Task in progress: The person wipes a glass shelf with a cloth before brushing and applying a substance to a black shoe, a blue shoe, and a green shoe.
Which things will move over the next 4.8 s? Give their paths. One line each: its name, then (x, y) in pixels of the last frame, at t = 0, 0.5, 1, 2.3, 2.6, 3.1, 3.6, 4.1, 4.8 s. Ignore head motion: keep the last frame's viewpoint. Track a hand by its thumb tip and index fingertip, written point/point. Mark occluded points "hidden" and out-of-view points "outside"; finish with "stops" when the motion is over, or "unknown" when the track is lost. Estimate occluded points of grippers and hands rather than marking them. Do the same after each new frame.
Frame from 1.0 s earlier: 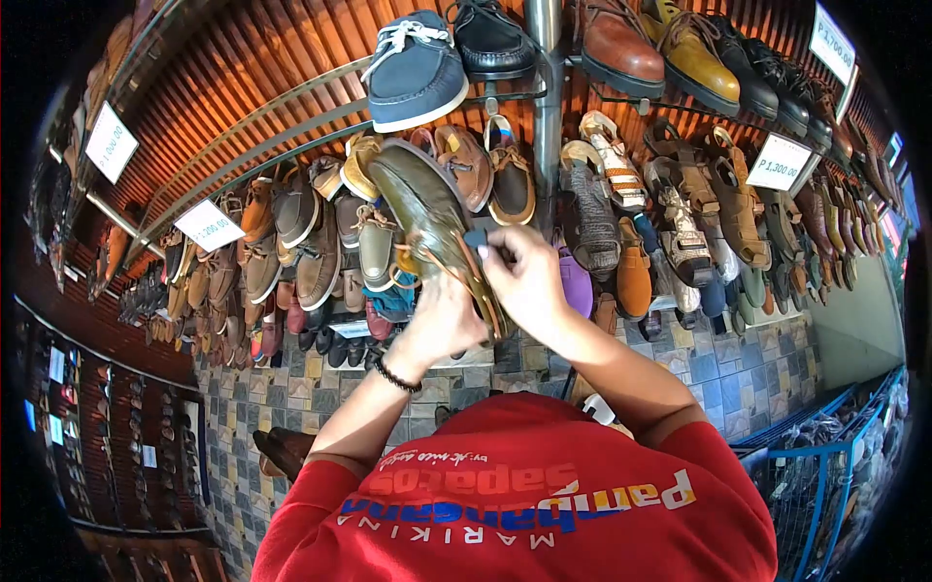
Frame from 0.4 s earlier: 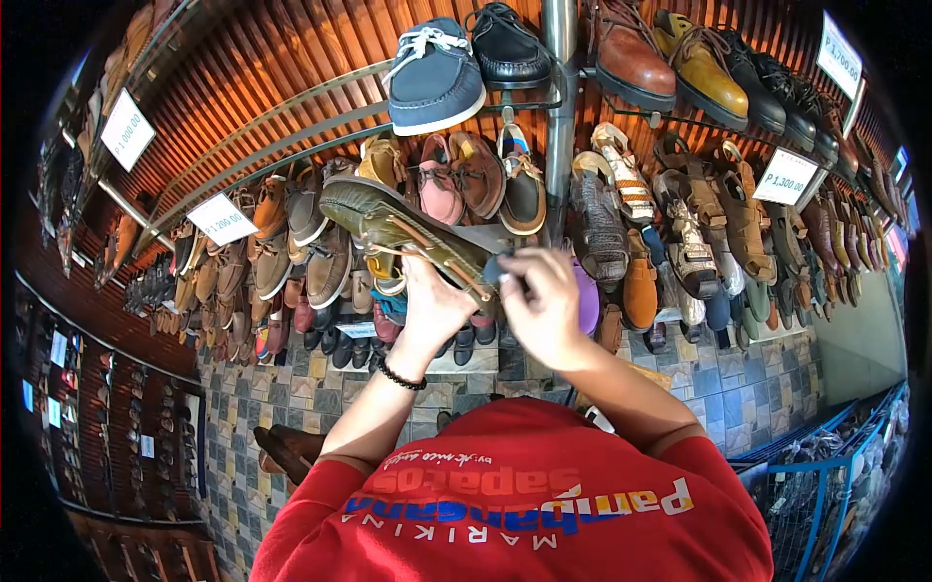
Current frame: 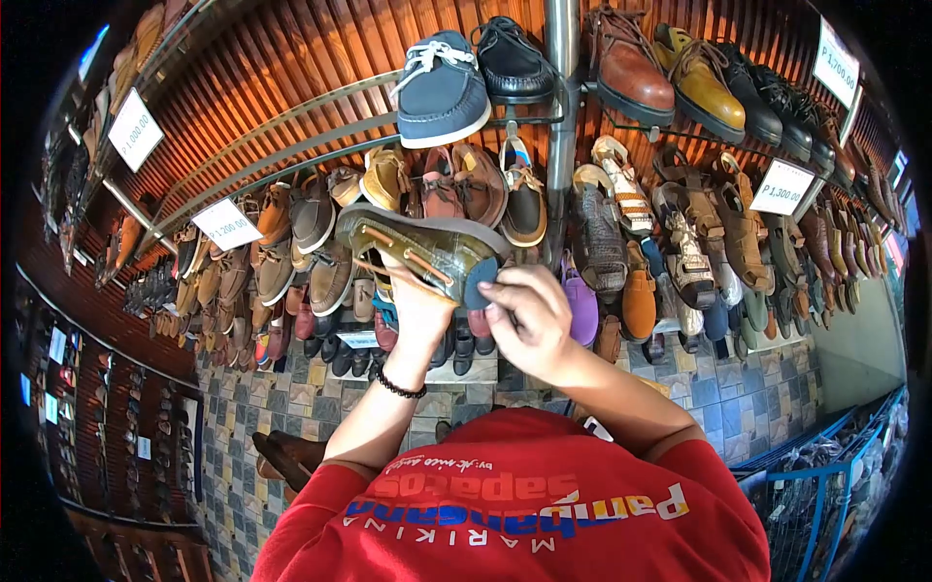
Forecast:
olive green leather boat shoe: (422, 250) (375, 236) (386, 248) (427, 269) (442, 265) (438, 277) (445, 286) (326, 275) (364, 105)
small dark blue polishing sponge: (481, 282) (461, 280) (474, 268) (461, 300) (436, 300) (463, 311) (476, 275) (536, 326) (541, 302)
left hand: (472, 270)/(401, 228) (437, 263)/(385, 223) (397, 248)/(383, 222) (406, 269)/(443, 256) (423, 273)/(452, 260) (420, 278)/(457, 265) (426, 284)/(454, 265) (259, 279)/(313, 245) (318, 37)/(352, 48)
right hand: (498, 292)/(499, 277) (482, 315)/(461, 288) (493, 298)/(477, 269) (476, 322)/(461, 303) (467, 325)/(445, 307) (480, 329)/(461, 315) (489, 291)/(487, 275) (539, 327)/(538, 317) (539, 306)/(543, 291)

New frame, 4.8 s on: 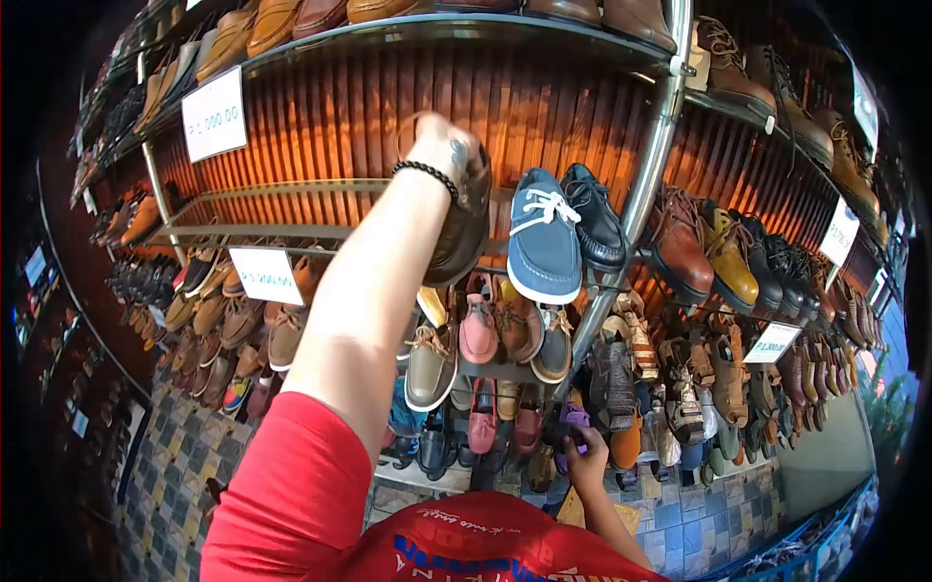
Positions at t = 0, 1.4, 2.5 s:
olive green leather boat shoe: (456, 218) (454, 231) (491, 206)
small dark blue polishing sponge: (569, 436) (541, 456) (547, 472)
left hand: (439, 130)/(460, 155) (459, 175)/(461, 177) (507, 168)/(503, 162)
right hand: (567, 440)/(572, 428) (538, 457)/(549, 449) (545, 472)/(556, 465)

